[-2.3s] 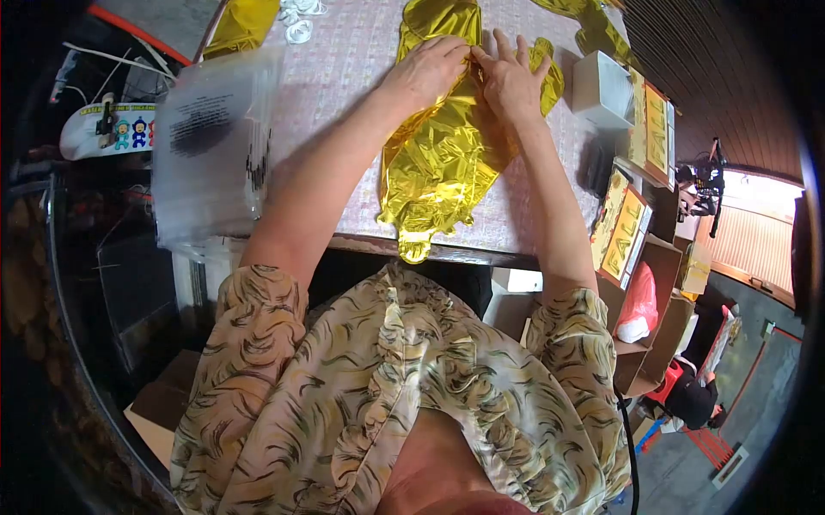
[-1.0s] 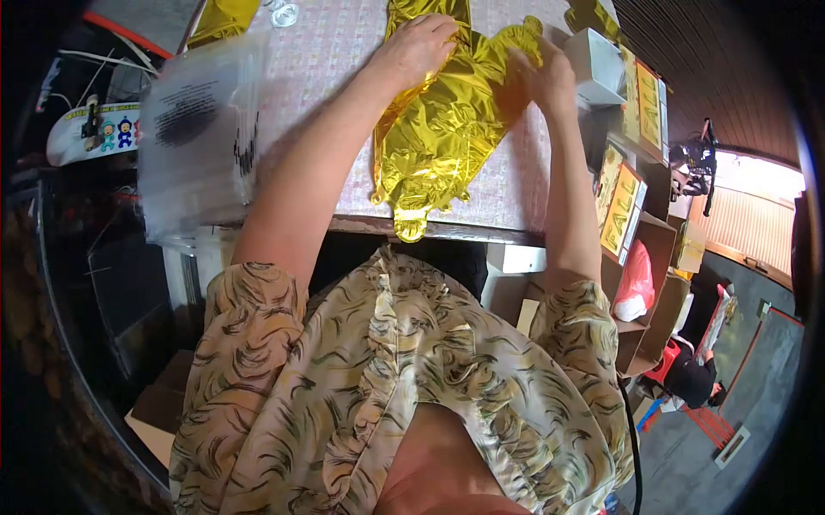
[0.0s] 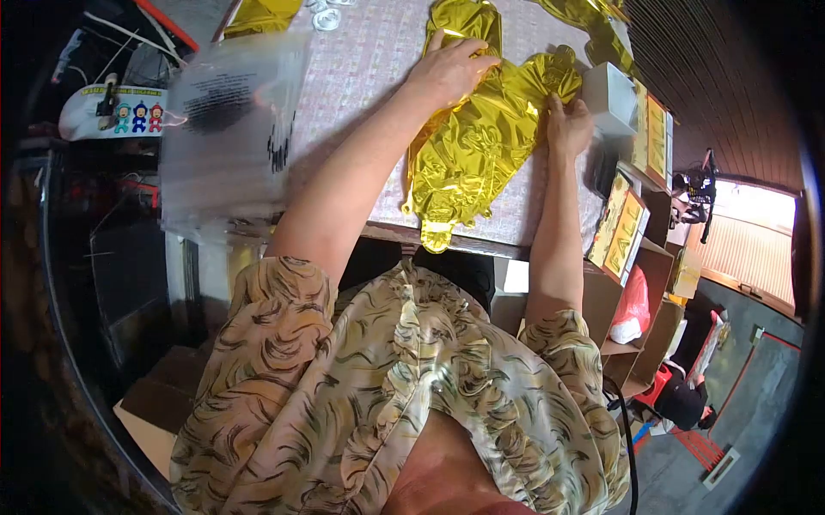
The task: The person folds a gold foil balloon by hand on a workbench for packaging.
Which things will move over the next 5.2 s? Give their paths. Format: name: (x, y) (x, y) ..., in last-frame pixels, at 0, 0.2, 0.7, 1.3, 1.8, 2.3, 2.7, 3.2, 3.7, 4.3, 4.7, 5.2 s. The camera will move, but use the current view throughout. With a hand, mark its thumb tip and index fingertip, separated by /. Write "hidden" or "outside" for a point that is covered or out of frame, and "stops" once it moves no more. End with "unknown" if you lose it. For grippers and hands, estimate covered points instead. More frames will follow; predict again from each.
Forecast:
gold foil balloon: (477, 122) (475, 124) (478, 122) (461, 125) (457, 124) (457, 122) (455, 124) (450, 120) (446, 133) (453, 125) (448, 136) (446, 121)
left hand: (481, 72)/(496, 59) (483, 69)/(496, 58) (477, 71)/(497, 59) (470, 74)/(488, 53) (485, 66)/(490, 37) (488, 69)/(498, 36) (479, 68)/(487, 39) outside (502, 54)/(499, 49) stops
right hand: (552, 95)/(565, 104) (553, 94)/(565, 104) (566, 87)/(569, 97) (537, 79)/(535, 65) (490, 82)/(502, 62) (488, 81)/(505, 60) (479, 84)/(496, 62) (473, 83)/(494, 61) (466, 87)/(489, 59) (412, 214)/(387, 165) (473, 102)/(482, 75) (427, 116)/(465, 79)

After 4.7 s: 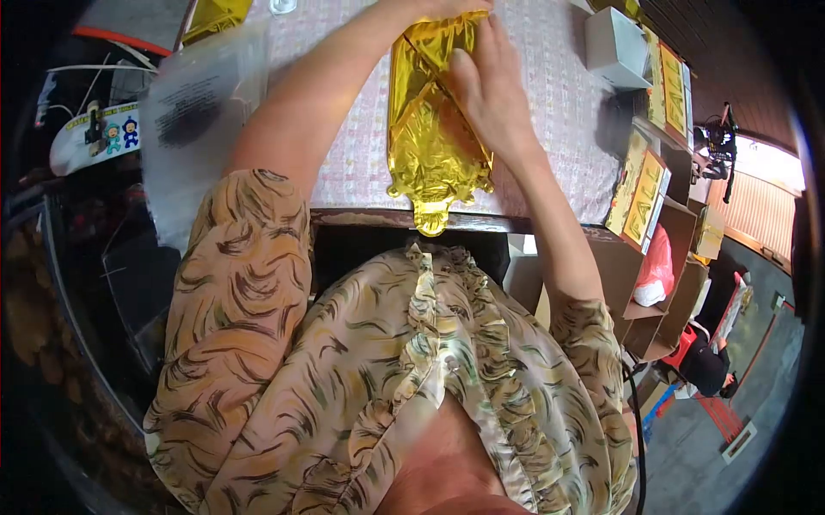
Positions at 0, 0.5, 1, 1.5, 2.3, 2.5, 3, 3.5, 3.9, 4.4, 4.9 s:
gold foil balloon: (436, 103) (432, 86) (426, 80) (428, 72) (429, 74) (431, 74) (429, 76) (427, 75) (428, 80) (431, 94) (434, 105)
left hand: (489, 9)/(486, 2) (489, 6)/outside outside outside outside outside outside outside (485, 6)/(485, 1) stops
right hand: (450, 65)/(461, 31) (406, 86)/(446, 38) (406, 88)/(435, 39) (406, 87)/(441, 37) (406, 86)/(456, 32) (407, 86)/(457, 33) (409, 86)/(444, 34) (407, 87)/(432, 39) (407, 87)/(430, 39) (401, 99)/(409, 45) (406, 105)/(383, 64)

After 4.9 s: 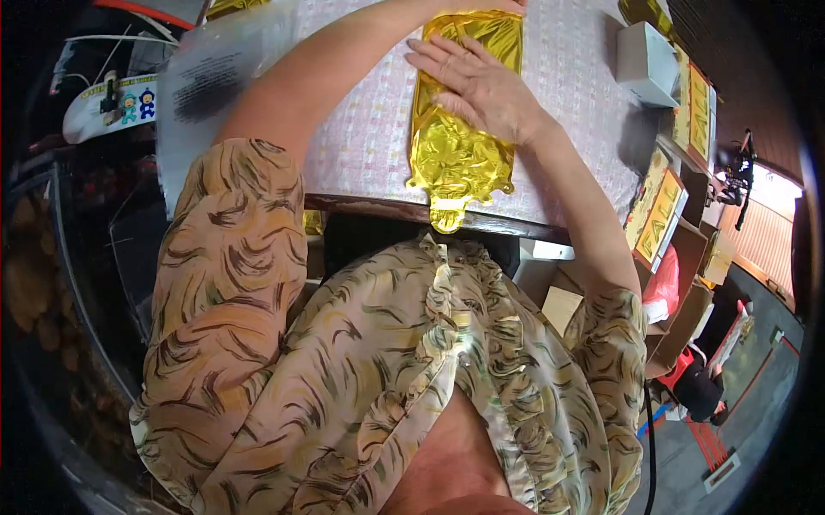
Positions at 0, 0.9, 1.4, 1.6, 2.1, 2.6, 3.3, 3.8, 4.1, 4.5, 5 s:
gold foil balloon: (462, 100) (464, 97) (468, 81) (469, 74) (468, 79) (483, 13) (479, 15) (468, 16) (467, 12) (463, 14) (464, 5)
right hand: (434, 98)/(414, 54) (523, 74)/(497, 56) unknown

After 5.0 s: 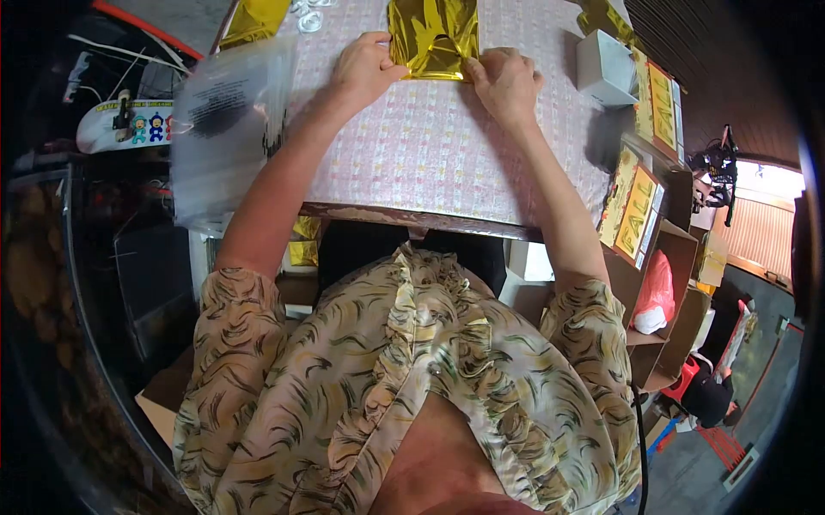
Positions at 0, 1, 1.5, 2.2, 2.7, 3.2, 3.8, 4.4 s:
gold foil balloon: (433, 36) (433, 30) (436, 33) (436, 30) (422, 32) (417, 35) (442, 26) (454, 41)
left hand: (402, 72)/(388, 70) (426, 72)/(420, 34) (426, 73)/(420, 35) (427, 76)/(420, 37) (426, 73)/(412, 30) (398, 30)/outside (482, 77)/(437, 13) (456, 39)/outside
right hand: (469, 64)/(487, 52) (465, 38)/(477, 31) (465, 17)/(481, 22) outside (422, 22)/outside (426, 22)/outside (466, 9)/(475, 14) (461, 1)/(472, 8)

